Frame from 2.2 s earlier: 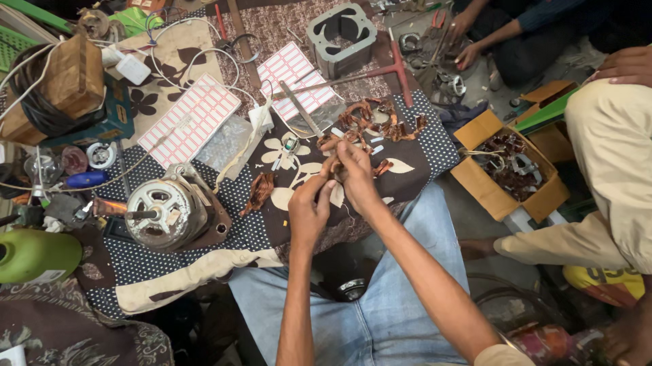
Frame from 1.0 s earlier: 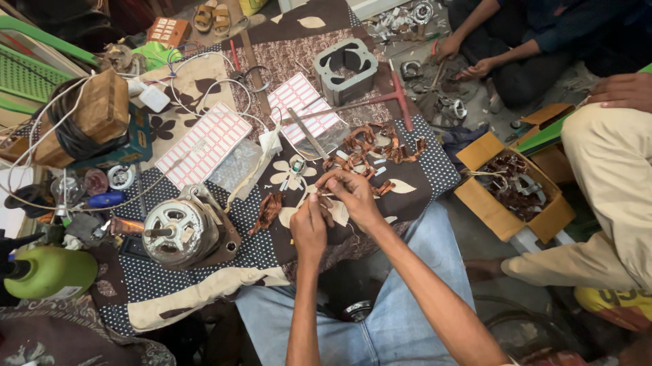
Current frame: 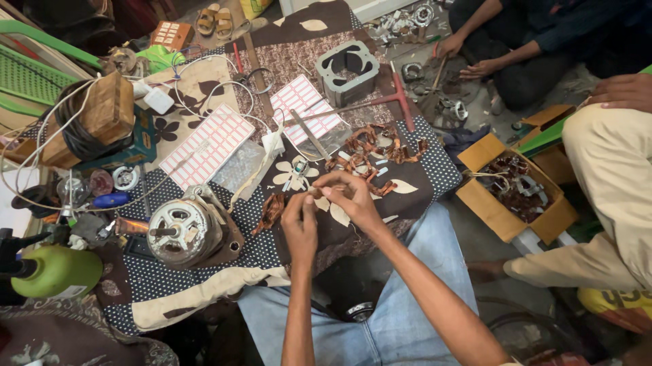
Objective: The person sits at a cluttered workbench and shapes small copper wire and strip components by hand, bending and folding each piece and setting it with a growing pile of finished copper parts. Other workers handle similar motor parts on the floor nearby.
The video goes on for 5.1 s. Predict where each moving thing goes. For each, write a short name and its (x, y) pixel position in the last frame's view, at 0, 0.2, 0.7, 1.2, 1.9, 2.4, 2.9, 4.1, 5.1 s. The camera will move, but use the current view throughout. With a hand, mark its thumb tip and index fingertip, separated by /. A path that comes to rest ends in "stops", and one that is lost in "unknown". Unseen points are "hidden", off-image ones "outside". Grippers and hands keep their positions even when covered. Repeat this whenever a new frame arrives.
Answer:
small copper wire bundle: (315, 194) (310, 195) (309, 200) (311, 197) (303, 197) (306, 199) (294, 203) (286, 206) (295, 204)
left hand: (309, 197)/(315, 196) (303, 197)/(310, 198) (300, 198)/(303, 199) (302, 196)/(315, 206) (297, 199)/(307, 198) (294, 200)/(307, 210) (282, 200)/(298, 213) (272, 202)/(292, 210) (281, 200)/(295, 215)
right hand: (325, 190)/(319, 185) (320, 192)/(320, 188) (316, 197)/(317, 200) (320, 197)/(323, 200) (316, 198)/(316, 193) (316, 198)/(312, 201) (307, 208)/(305, 206) (293, 212)/(292, 207) (303, 207)/(301, 205)

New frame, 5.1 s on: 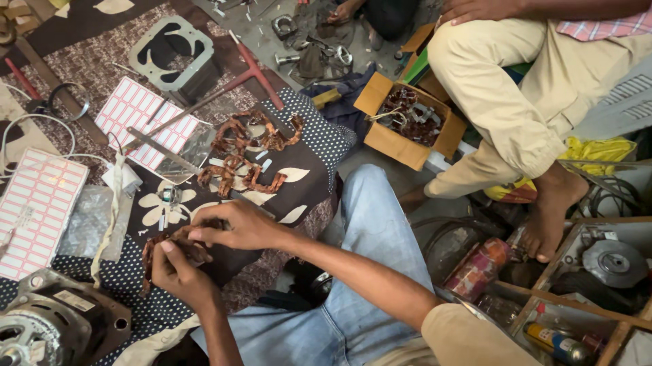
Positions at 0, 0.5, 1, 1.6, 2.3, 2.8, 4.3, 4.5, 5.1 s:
small copper wire bundle: (184, 236) (185, 235) (175, 242) (173, 238) (201, 217) (202, 212) (203, 216) (213, 206) (224, 208)
left hand: (164, 240)/(191, 247) (169, 240)/(195, 238) (158, 248)/(184, 242) (162, 242)/(185, 244) (209, 230)/(211, 229) (192, 229)/(204, 224) (187, 230)/(200, 220) (208, 223)/(216, 224) (235, 226)/(229, 232)
right hand: (195, 237)/(194, 234) (198, 236)/(198, 232) (187, 244)/(184, 236) (184, 236)/(183, 228) (210, 205)/(218, 219) (214, 195)/(217, 216) (217, 214)/(205, 209) (216, 194)/(210, 201) (216, 183)/(216, 198)

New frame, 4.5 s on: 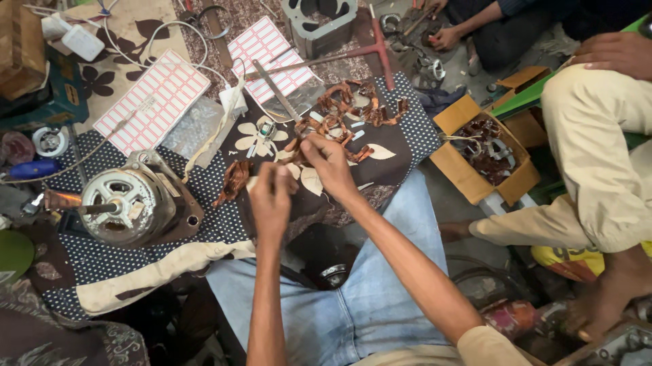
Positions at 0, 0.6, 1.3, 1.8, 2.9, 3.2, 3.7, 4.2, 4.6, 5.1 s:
small copper wire bundle: (293, 156) (302, 161) (293, 170) (297, 168) (300, 172) (300, 168) (302, 170) (298, 175) (291, 176) (296, 169)
left hand: (284, 168)/(288, 172) (308, 180)/(299, 183) (280, 168)/(299, 187) (305, 185)/(288, 180) (301, 182)/(291, 179) (291, 181)/(310, 195) (288, 186)/(311, 195) (300, 187)/(290, 187) (258, 171)/(285, 190) (288, 175)/(295, 189)

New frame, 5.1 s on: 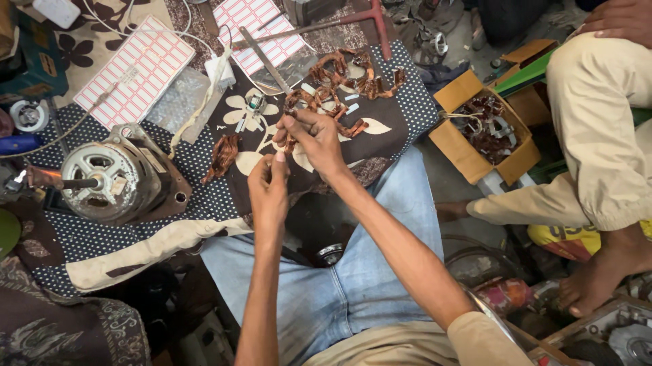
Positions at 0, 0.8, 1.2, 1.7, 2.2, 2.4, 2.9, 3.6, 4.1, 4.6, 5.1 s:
small copper wire bundle: (288, 145) (290, 149) (291, 146) (294, 152) (294, 142) (287, 137) (257, 130) (262, 133) (261, 132) (260, 133) (260, 143)
left hand: (280, 151)/(288, 166) (277, 153)/(285, 173) (276, 159)/(275, 156) (284, 168)/(297, 185) (278, 168)/(279, 153) (271, 153)/(268, 143) (240, 141)/(246, 137) (257, 152)/(256, 141) (244, 145)/(263, 152) (251, 147)/(253, 141) (256, 154)/(241, 134)
right hand: (287, 120)/(280, 127) (293, 121)/(283, 123) (297, 114)/(285, 121) (294, 121)/(284, 126) (296, 107)/(286, 123) (293, 112)/(285, 95) (275, 132)/(268, 117) (280, 122)/(284, 136) (281, 126)/(288, 148) (282, 123)/(290, 147) (277, 131)/(283, 147)

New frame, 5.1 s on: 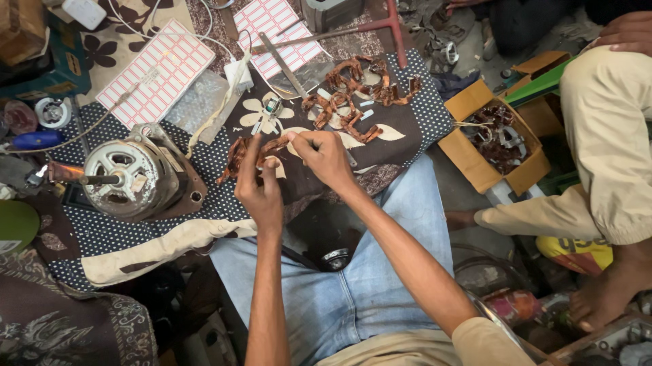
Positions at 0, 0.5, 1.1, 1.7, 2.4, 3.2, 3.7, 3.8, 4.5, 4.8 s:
small copper wire bundle: (274, 145) (284, 149) (287, 148) (297, 142) (300, 139) (286, 131) (285, 128) (285, 128) (288, 125) (282, 122)
left hand: (270, 156)/(257, 136) (265, 156)/(268, 143) (272, 149)/(276, 156) (277, 146)/(288, 157) (278, 142)/(294, 146) (263, 136)/(278, 130) (282, 136)/(283, 130) (287, 135)/(285, 130) (286, 129)/(285, 126) (288, 130)/(285, 126)
right hand: (292, 134)/(296, 150) (280, 148)/(292, 143) (292, 139)/(293, 139) (310, 118)/(313, 149) (317, 116)/(308, 138) (308, 127)/(298, 123) (302, 137)/(302, 123) (299, 138)/(302, 124) (297, 136)/(296, 122) (299, 136)/(297, 123)

